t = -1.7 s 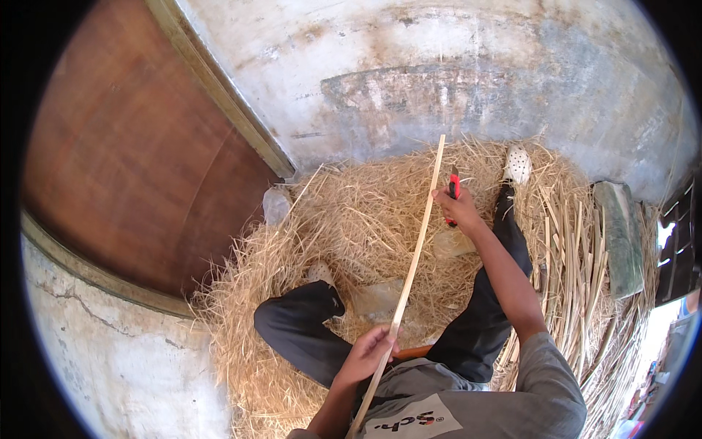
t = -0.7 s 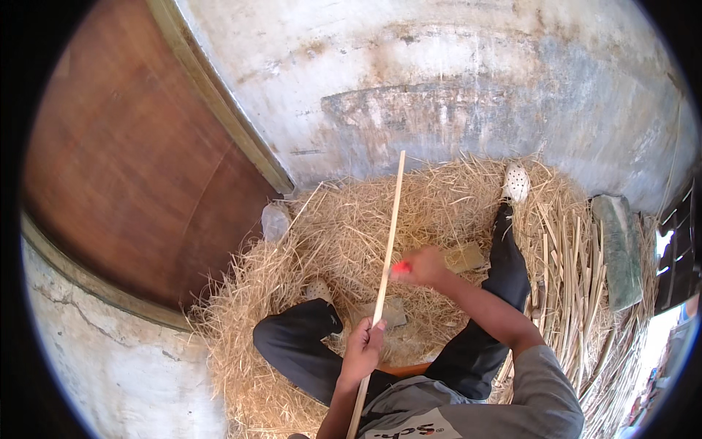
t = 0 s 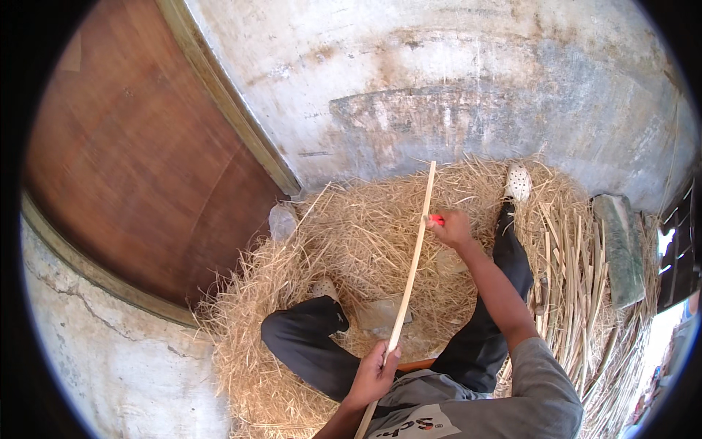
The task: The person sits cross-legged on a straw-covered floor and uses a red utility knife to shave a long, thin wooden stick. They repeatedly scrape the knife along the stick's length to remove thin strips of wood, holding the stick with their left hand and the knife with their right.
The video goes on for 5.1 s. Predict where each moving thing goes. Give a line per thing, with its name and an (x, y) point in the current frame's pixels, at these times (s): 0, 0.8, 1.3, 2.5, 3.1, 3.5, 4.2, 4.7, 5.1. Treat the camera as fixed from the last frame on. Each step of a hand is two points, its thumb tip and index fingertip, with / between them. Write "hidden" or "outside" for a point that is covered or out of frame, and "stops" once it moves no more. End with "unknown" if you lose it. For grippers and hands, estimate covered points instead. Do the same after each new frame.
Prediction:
long thin wooden stick: (407, 296) (384, 294) (384, 291) (387, 299) (390, 300) (411, 305) (391, 289) (387, 293) (396, 296)
red utility knife: (437, 221) (451, 193) (405, 287) (401, 290) (408, 270) (446, 215) (425, 247) (404, 270) (420, 238)
left hand: (399, 351)/(400, 348) (383, 341)/(387, 338) (384, 326)/(387, 324) (386, 332)/(391, 335) (390, 344)/(393, 345) (398, 365)/(400, 364) (388, 338)/(392, 330) (387, 330)/(388, 322) (393, 339)/(397, 332)
right hand: (424, 222)/(442, 222) (445, 188)/(456, 209) (394, 302)/(415, 286) (388, 301)/(404, 289) (400, 274)/(415, 265) (432, 211)/(442, 217) (411, 242)/(428, 253) (393, 284)/(416, 272) (406, 244)/(427, 245)

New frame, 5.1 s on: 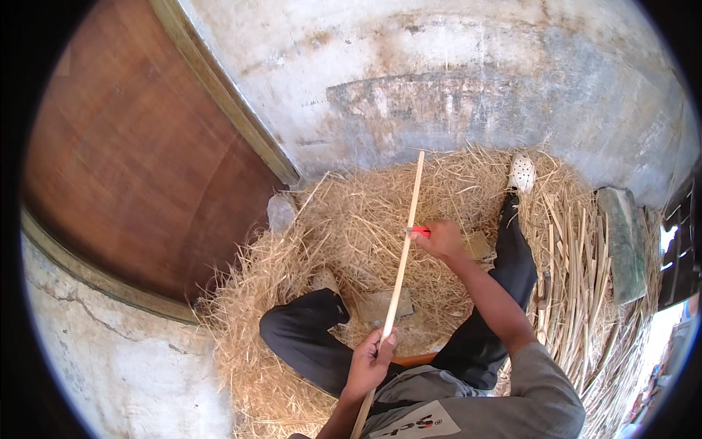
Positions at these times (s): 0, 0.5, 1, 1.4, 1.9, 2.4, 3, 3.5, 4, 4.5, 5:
long thin wooden stick: (396, 294) (407, 302) (412, 301) (416, 292) (387, 291) (380, 283) (390, 287) (397, 291) (421, 301) (383, 293) (390, 295)
red utility knife: (421, 232) (438, 215) (450, 189) (457, 174) (452, 187) (395, 282) (411, 249) (418, 247) (462, 188) (401, 289) (409, 264)
left hand: (394, 338)/(397, 331) (397, 361)/(401, 352) (397, 373)/(400, 363) (397, 373)/(401, 362) (384, 350)/(387, 341) (383, 323)/(383, 311) (391, 329)/(392, 316) (394, 347)/(395, 332) (407, 368)/(410, 354) (383, 335)/(381, 319) (390, 341)/(382, 323)
right hand: (406, 239)/(428, 238) (425, 215)/(439, 219) (437, 188)/(451, 192) (445, 175)/(457, 177) (441, 183)/(452, 199) (385, 299)/(405, 280) (399, 255)/(421, 246) (403, 259)/(426, 247) (455, 176)/(464, 198) (389, 298)/(408, 286) (395, 263)/(412, 258)

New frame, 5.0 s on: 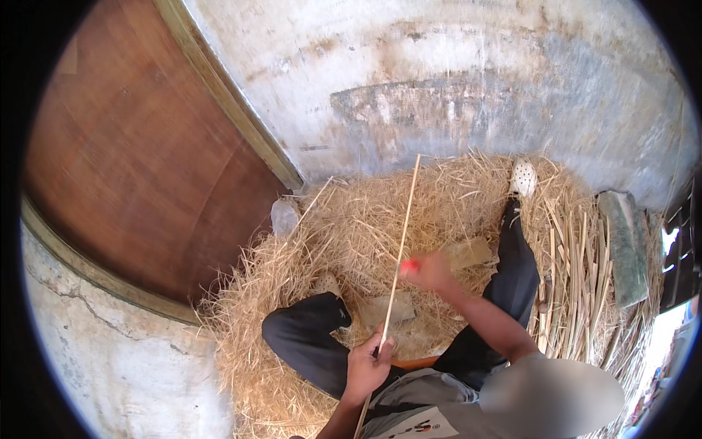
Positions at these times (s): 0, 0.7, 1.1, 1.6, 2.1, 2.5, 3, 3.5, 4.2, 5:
long thin wooden stick: (392, 296) (390, 301) (407, 307) (448, 298) (389, 291) (388, 290) (389, 296) (426, 306) (386, 291) (389, 300)
red utility knife: (410, 267) (405, 268) (434, 218) (421, 247) (404, 280) (404, 266) (407, 256) (462, 192) (403, 276) (406, 264)
left hand: (391, 342)/(384, 324) (388, 343)/(383, 325) (396, 361)/(392, 345) (410, 378)/(411, 366) (389, 327)/(389, 311) (389, 332)/(387, 314) (391, 343)/(389, 328) (405, 378)/(406, 363) (385, 336)/(383, 320) (389, 353)/(383, 337)
right hand: (397, 266)/(413, 261) (394, 277)/(415, 263) (420, 220)/(439, 222) (474, 168)/(483, 190) (393, 296)/(411, 281) (390, 277)/(414, 268) (395, 266)/(417, 255) (450, 181)/(458, 203) (389, 289)/(405, 277) (395, 270)/(415, 264)

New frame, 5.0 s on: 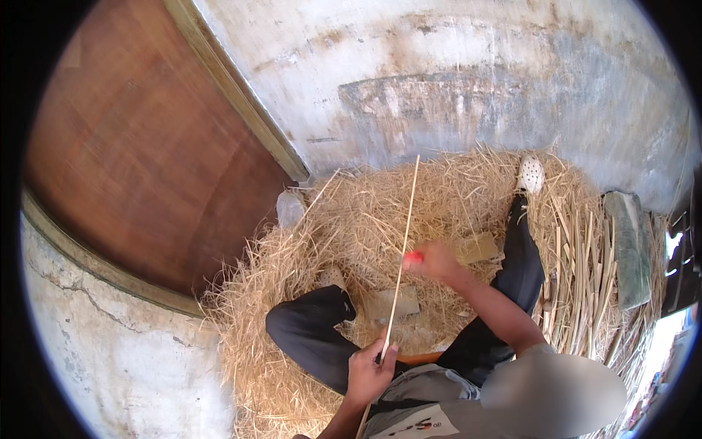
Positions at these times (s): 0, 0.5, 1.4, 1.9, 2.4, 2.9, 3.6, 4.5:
long thin wooden stick: (396, 294) (417, 297) (403, 279) (392, 278) (389, 275) (407, 279) (420, 279) (400, 278)
red utility knife: (414, 258) (447, 198) (423, 240) (406, 268) (403, 272) (425, 232) (448, 180) (441, 254)
left hand: (395, 348)/(389, 332) (403, 363)/(400, 344) (392, 353)/(391, 338) (391, 317)/(392, 301) (388, 314)/(389, 298) (404, 326)/(403, 306) (414, 344)/(411, 323) (393, 317)/(401, 308)
right hand: (402, 264)/(422, 258) (432, 197)/(450, 207) (479, 163)/(488, 181) (393, 284)/(414, 269) (393, 284)/(412, 269) (412, 241)/(433, 234) (436, 183)/(455, 183) (427, 262)/(439, 253)

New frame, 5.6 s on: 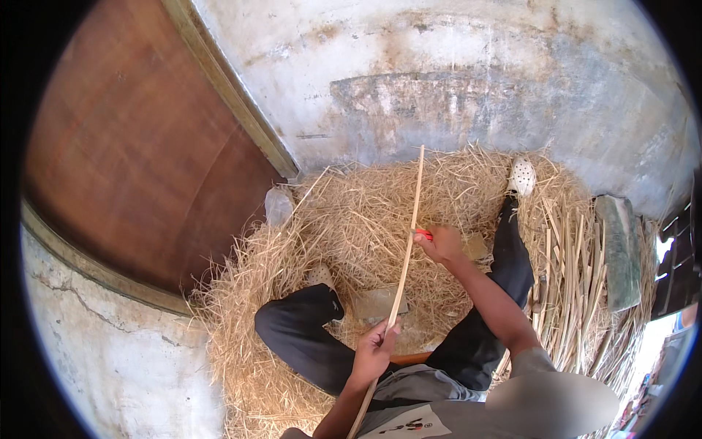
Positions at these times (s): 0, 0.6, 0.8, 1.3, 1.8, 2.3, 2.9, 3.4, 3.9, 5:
red utility knife: (423, 235) (409, 265) (414, 253) (432, 224) (412, 254) (440, 202) (462, 196) (412, 254) (423, 234) (424, 239)
left hand: (394, 327)/(397, 319) (394, 330)/(394, 319) (392, 330)/(392, 320) (395, 349)/(393, 338) (388, 339)/(389, 329) (394, 352)/(394, 340) (389, 334)/(390, 322) (391, 318)/(390, 307) (392, 337)/(392, 326) (395, 332)/(391, 319)
right hand: (405, 258)/(422, 253) (395, 274)/(412, 264) (401, 261)/(421, 256) (419, 225)/(433, 226) (399, 266)/(423, 257) (428, 204)/(446, 204) (449, 192)/(460, 203) (397, 275)/(419, 258) (410, 239)/(426, 236) (410, 248)/(431, 240)

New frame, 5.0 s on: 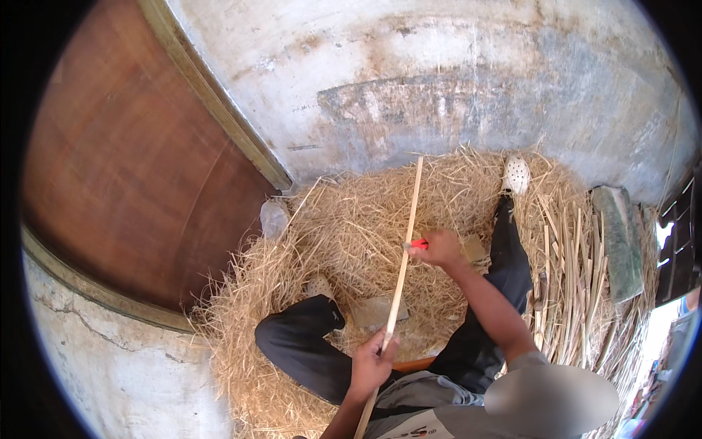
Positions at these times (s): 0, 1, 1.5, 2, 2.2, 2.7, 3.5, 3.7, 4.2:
long thin wooden stick: (397, 296) (389, 275) (306, 171) (306, 164) (311, 163) (344, 207) (392, 286) (390, 291) (394, 292)
red utility knife: (419, 245) (457, 202) hidden hidden hidden (439, 216) (409, 256) stops
left hand: (395, 340)/(390, 328) (391, 331)/(388, 317) (337, 240)/(328, 219) (343, 240)/(336, 225) (343, 241)/(337, 226) (336, 268)/(338, 280) (391, 320)/(395, 318) (393, 324)/(394, 319) (393, 330)/(395, 324)
right hand: (405, 255)/(427, 245) (448, 196)/(459, 215) (440, 205)/(451, 220) (437, 208)/(447, 221) (437, 209)/(450, 223) (431, 218)/(441, 221) (399, 266)/(417, 255) (398, 254)/(421, 248) (401, 266)/(425, 253)

